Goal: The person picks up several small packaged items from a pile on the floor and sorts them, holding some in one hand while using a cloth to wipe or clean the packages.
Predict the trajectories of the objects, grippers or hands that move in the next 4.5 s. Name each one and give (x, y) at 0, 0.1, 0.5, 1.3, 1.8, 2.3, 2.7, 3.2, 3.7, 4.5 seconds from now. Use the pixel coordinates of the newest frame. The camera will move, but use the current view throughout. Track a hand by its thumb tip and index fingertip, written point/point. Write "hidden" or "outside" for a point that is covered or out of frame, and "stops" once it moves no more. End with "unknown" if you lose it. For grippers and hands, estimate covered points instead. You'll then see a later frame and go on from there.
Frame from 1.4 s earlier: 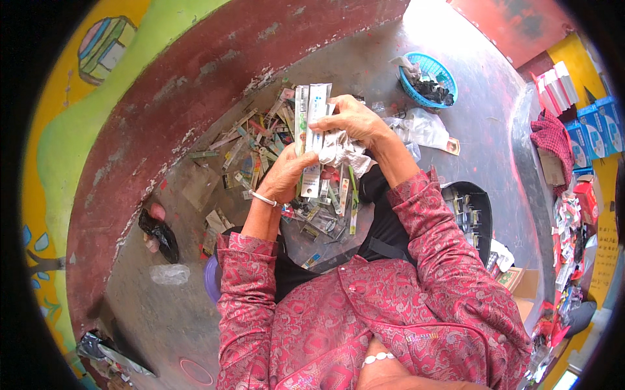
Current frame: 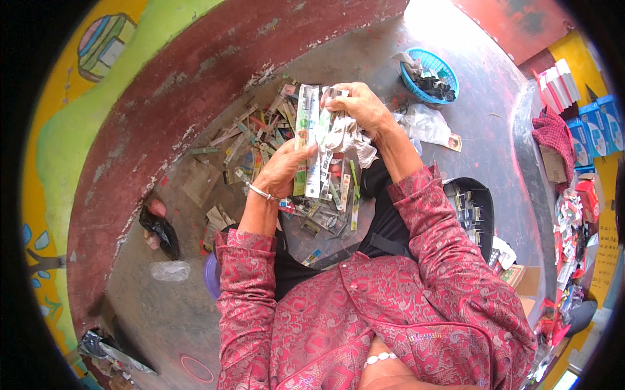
bunch of slim flat packages: (311, 138) (310, 136) (312, 139) (312, 128) (311, 138) (313, 136) (324, 150) (297, 142) (294, 136) (303, 142)
crumpled white cloth: (349, 138) (347, 138) (356, 140) (342, 142) (344, 132) (343, 111) (344, 87) (325, 73) (357, 72) (291, 112)
left hand: (317, 146)/(325, 137) (311, 139)/(320, 137) (319, 147)/(329, 139) (322, 150)/(327, 145) (314, 140)/(328, 135) (325, 148)/(333, 138) (331, 171)/(337, 161) (314, 151)/(318, 134) (306, 146)/(313, 135) (319, 147)/(325, 144)
right hand: (328, 105)/(322, 105) (328, 106)/(324, 106) (323, 104)/(319, 103) (317, 103)/(330, 111) (331, 106)/(338, 105) (343, 79)/(348, 77) (350, 65)/(357, 58) (306, 144)/(295, 119) (379, 53)/(364, 47) (304, 123)/(296, 105)

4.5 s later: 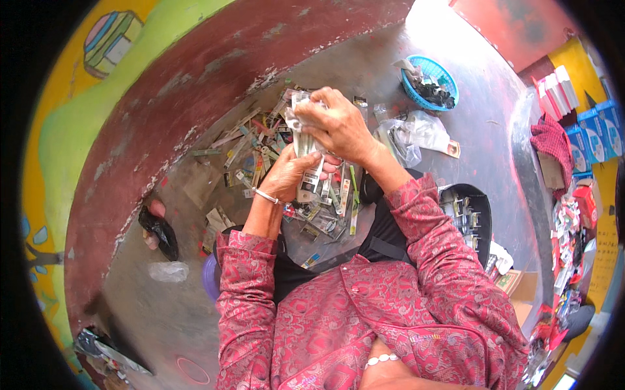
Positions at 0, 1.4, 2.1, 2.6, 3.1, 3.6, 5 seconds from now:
bunch of slim flat packages: (307, 146) (319, 140) (303, 143) (300, 149) (308, 146) (306, 143) (314, 148)
crumpled white cloth: (296, 117) (336, 135) (359, 95) (362, 92) (340, 147) (344, 138) (353, 89)
left hand: (322, 152)/(328, 149) (325, 153)/(333, 151) (315, 148)/(326, 148) (311, 164)/(318, 164) (321, 161)/(328, 155) (320, 164)/(333, 152) (317, 167)/(324, 159)
right hand: (308, 128)/(301, 110) (316, 117)/(316, 115) (363, 72)/(356, 75) (364, 64)/(357, 74) (314, 127)/(308, 119) (318, 112)/(308, 111) (354, 67)/(358, 67)

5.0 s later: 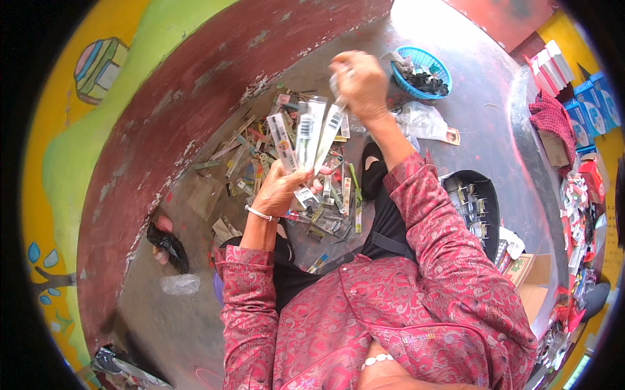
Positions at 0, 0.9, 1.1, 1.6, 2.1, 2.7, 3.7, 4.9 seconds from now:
bunch of slim flat packages: (306, 148) (299, 138) (297, 139) (280, 152) (320, 119) (324, 130) (286, 157) (285, 143)
crumpled white cloth: (338, 86) (332, 145) (330, 147) (312, 163) (310, 181) (307, 183) hidden (324, 173)
left hand: (310, 167)/(317, 158) (302, 149)/(312, 144) (308, 154)/(309, 143) (307, 161)/(310, 153) (308, 166)/(311, 156) (308, 164)/(310, 153) (296, 168)/(300, 156) (292, 150)/(306, 145)
right hand: (336, 64)/(341, 64) (307, 109)/(306, 108) (302, 109)/(308, 113) (286, 130)/(287, 123) (274, 152)/(268, 138) (273, 143)/(266, 137) (307, 134)/(268, 132) (293, 174)/(291, 175)

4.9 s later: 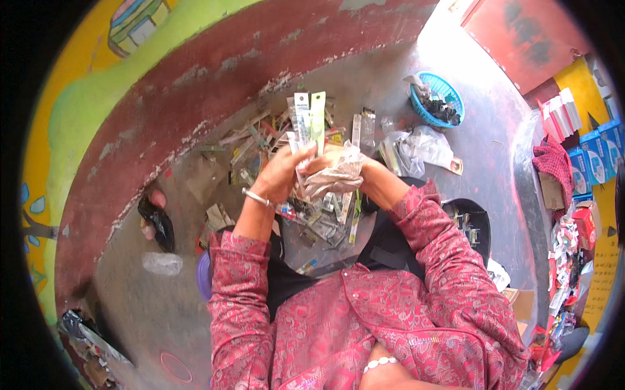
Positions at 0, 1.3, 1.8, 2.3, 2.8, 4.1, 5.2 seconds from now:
bunch of slim flat packages: (306, 136) (279, 135) (322, 160) (320, 151) (317, 153) (318, 137) (317, 125)
crumpled white cloth: (338, 174) (376, 153) (368, 158) (360, 152) (368, 143) (368, 151) (360, 130)
left hand: (312, 145)/(324, 143) (297, 133)/(309, 143) (329, 168)/(332, 176) (326, 164)/(337, 161) (323, 170)/(334, 151) (322, 167)/(335, 148) (316, 143)/(325, 139)
right hand: (307, 169)/(304, 170) (342, 146)/(333, 138) (328, 157)/(305, 143) (324, 134)/(319, 130) (331, 121)/(323, 113) (342, 121)/(333, 129) (324, 105)/(319, 105)

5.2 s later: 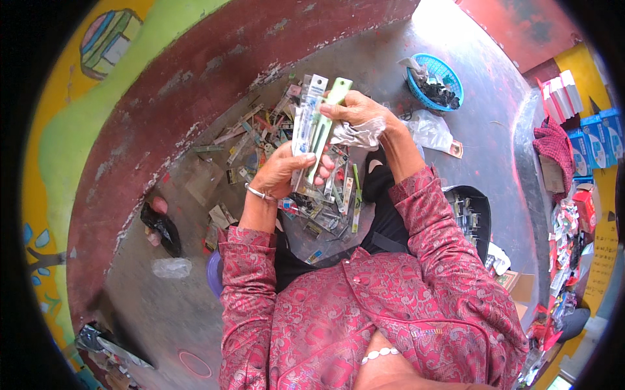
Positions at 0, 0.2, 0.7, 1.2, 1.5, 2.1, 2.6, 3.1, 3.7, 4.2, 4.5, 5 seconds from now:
bunch of slim flat packages: (313, 132) (313, 130) (308, 157) (306, 176) (314, 150) (307, 126) (311, 122) (307, 144) (298, 143) (341, 154) (309, 122) (316, 139)
crumpled white cloth: (358, 134) (358, 133) (331, 148) (354, 112) (366, 93) (332, 157) (343, 138) (328, 164) (326, 126) (369, 123) (386, 111) (332, 141)
left hand: (314, 154)/(323, 145) (315, 155)/(325, 141) (317, 172)/(322, 162) (319, 168)/(323, 158) (316, 174)/(324, 156) (289, 157)/(282, 121) (294, 156)/(315, 125) (294, 166)/(311, 145) (302, 162)/(301, 143) (340, 194)/(337, 171) (323, 146)/(324, 129) (333, 155)/(333, 140)
right hand: (319, 110)/(314, 108) (327, 107)/(324, 107) (313, 106)/(313, 95) (307, 132)/(303, 123) (377, 67)/(377, 66) (317, 119)/(328, 114) (328, 110)/(327, 110) (322, 113)/(323, 112) (327, 114)/(329, 111) (376, 93)/(380, 87) (411, 78)/(405, 82) (331, 95)/(332, 94)

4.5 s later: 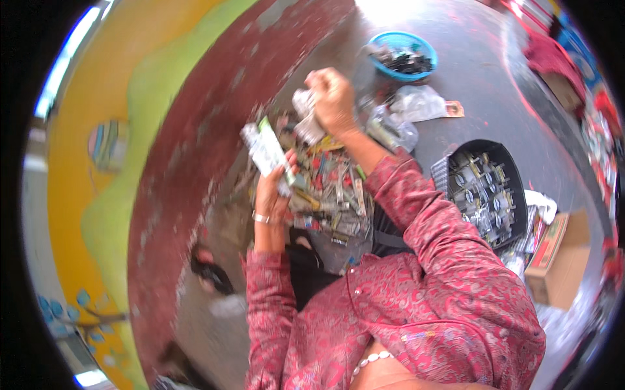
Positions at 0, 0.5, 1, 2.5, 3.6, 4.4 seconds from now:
bunch of slim flat packages: (268, 154) (272, 166) (250, 163) (247, 186) (246, 186) (271, 189)
crumpled white cloth: (308, 115) (286, 161) (307, 189) (306, 204) (309, 193) (322, 208)
left hand: (284, 168)/(285, 154) (287, 172)/(287, 159) (259, 168)/(258, 150) (219, 174)/(225, 167) (227, 175)/(230, 167) (251, 159)/(265, 146)
right hand: (311, 76)/(311, 82) (266, 127)/(268, 125) (265, 180)/(278, 185) (273, 184)/(277, 177) (268, 189)/(279, 197) (288, 210)/(294, 212)

